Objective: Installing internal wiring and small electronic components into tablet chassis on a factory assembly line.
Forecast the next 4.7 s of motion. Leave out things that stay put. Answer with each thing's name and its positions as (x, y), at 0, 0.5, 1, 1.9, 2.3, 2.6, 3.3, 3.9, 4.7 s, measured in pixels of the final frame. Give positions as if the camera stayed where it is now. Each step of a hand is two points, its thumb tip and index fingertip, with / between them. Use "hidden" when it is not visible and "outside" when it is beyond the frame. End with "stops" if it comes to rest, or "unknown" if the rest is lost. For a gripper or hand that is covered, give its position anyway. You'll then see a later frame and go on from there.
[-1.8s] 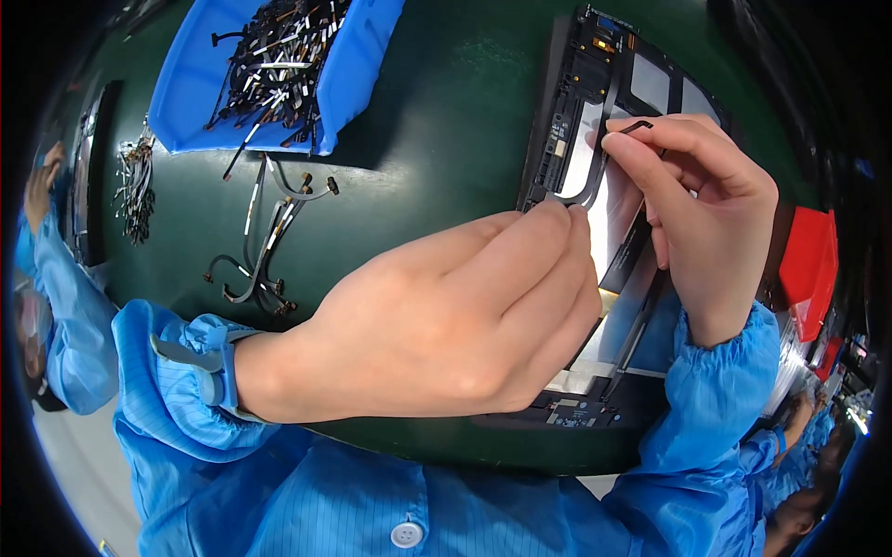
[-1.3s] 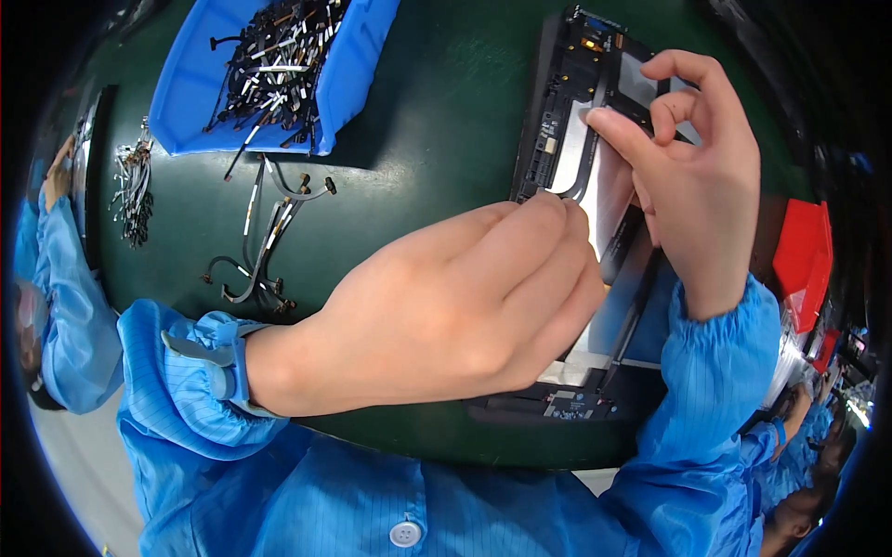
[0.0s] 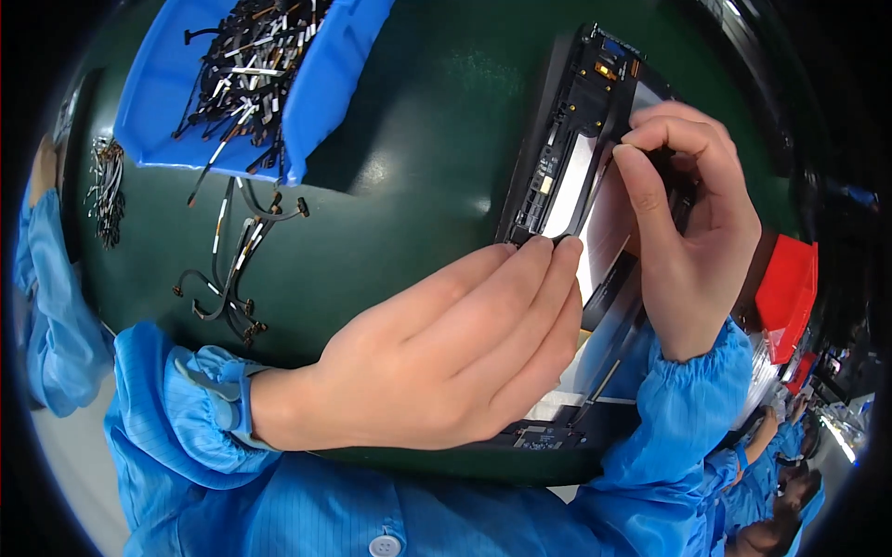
open black tablet chassis: (602, 251) (602, 251) (601, 251) outside outside stops
open black tablet chassis: (761, 41) (761, 41) (761, 41) (761, 41) outside (708, 38) (626, 269) stops
thin black flex cable: hidden hidden hidden hidden hidden hidden hidden (346, 367) (581, 409)
right hand: (638, 157)/(639, 140) (616, 155)/(616, 133) (629, 207)/(615, 144) unknown

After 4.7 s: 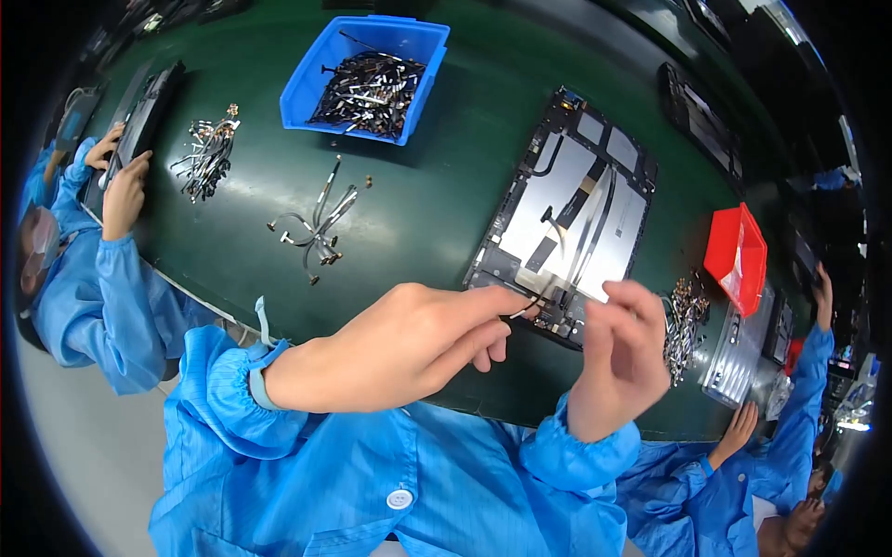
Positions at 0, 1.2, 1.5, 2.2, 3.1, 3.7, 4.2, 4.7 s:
open black tablet chassis: (571, 220) (571, 220) (571, 220) (571, 220) (571, 220) (571, 220) (550, 266) (547, 272)
thin black flex cable: (557, 258) (462, 187) (464, 267) (517, 256) (520, 245) (524, 237) (514, 243) (523, 214)
left hand: (494, 334)/(524, 310) (444, 217)/(450, 226) (421, 306)/(421, 310) (437, 305)/(444, 277) (473, 299)/(479, 282) (485, 292)/(492, 287) (460, 344)/(473, 272) (505, 330)/(516, 265)
right hand: (578, 317)/(584, 301) (585, 268)/(610, 226) (570, 366)/(590, 329) (530, 258)/(530, 229) (536, 237)/(539, 218) (542, 230)/(549, 197) (621, 290)/(644, 249) (547, 216)/(552, 188)

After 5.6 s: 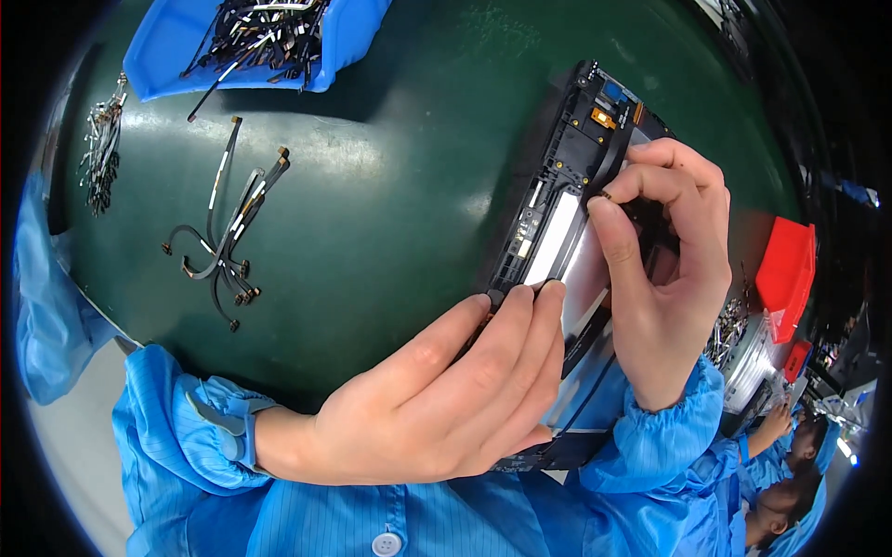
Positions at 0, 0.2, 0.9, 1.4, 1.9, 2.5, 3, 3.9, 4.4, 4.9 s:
open black tablet chassis: (599, 278) (599, 278) (595, 327) (625, 179) outside hidden hidden hidden hidden hidden
open black tablet chassis: hidden hidden outside outside hidden (571, 220) stops
thin black flex cable: hidden hidden hidden hidden hidden (152, 463) (205, 342) (81, 366) hidden outside
left hand: (557, 419)/(530, 329) (558, 411)/(529, 323) outside outside unknown
right hand: (612, 207)/(618, 185) (606, 273)/(592, 228) (505, 455)/(558, 383) (537, 337)/(638, 263) (702, 47)/(718, 51) outside/(498, 530) outside/(448, 556) outside outside (505, 514)/(542, 528)

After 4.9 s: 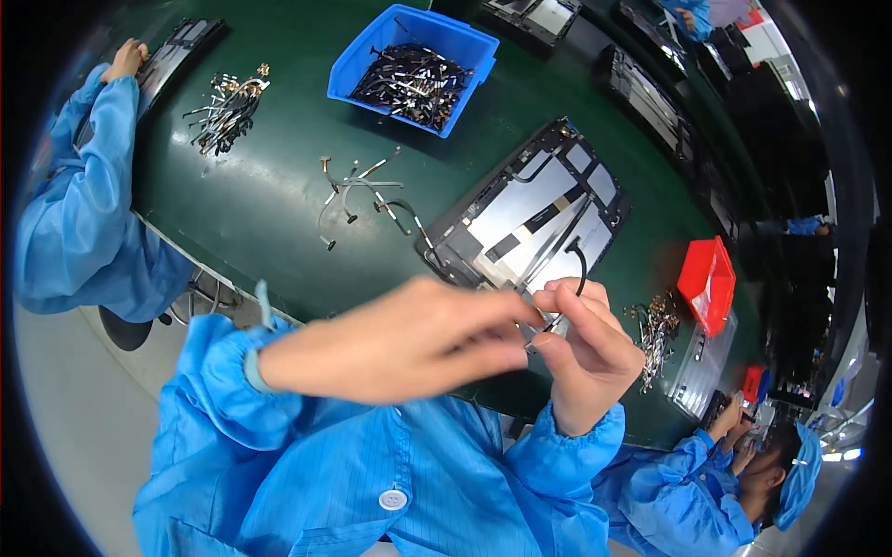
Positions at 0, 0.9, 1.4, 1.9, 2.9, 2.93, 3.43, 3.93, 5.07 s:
thin black flex cable: (576, 290) (585, 302) (576, 310) (496, 187) (527, 300) (528, 301) (526, 237) stops
left hand: (504, 358)/(516, 322) (527, 347)/(549, 325) (522, 359)/(554, 332) (434, 216)/(431, 216) (482, 350)/(493, 333) (483, 345)/(494, 326) (455, 267)/(478, 242) (461, 278)/(483, 255) (485, 284)/(496, 277)
right hand: (520, 338)/(545, 289) (576, 340)/(582, 313) (546, 349)/(569, 331) (723, 279)/(726, 282) (533, 315)/(528, 284) (534, 310)/(530, 280) (523, 259)/(530, 230) (536, 249)/(540, 229) (540, 235)/(546, 217)

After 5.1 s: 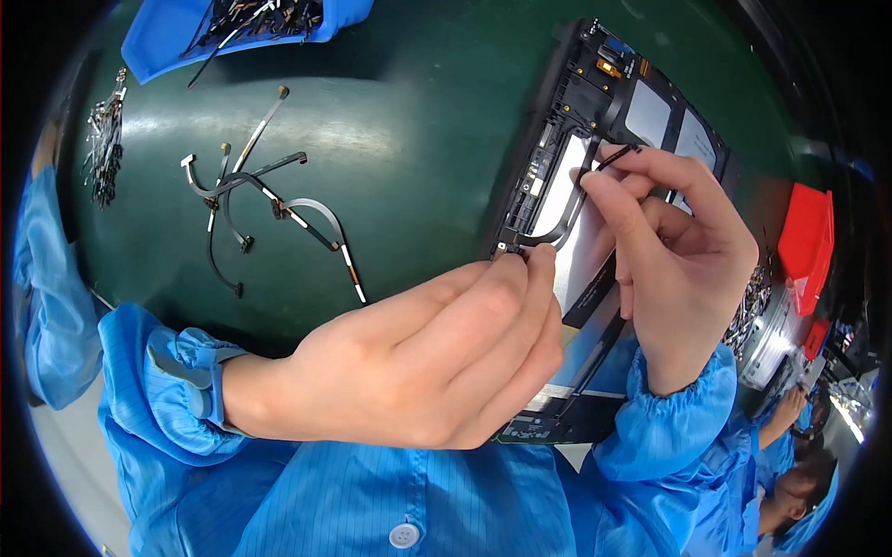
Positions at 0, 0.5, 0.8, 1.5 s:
open black tablet chassis: (602, 244) (613, 248) (603, 257) (712, 247)
left hand: (495, 301)/(514, 291) (450, 374)/(485, 284) (488, 381)/(496, 279) (622, 364)/(620, 243)
right hand: (601, 189)/(612, 151) (666, 316)/(722, 269) (648, 323)/(722, 281) (731, 326)/(795, 255)

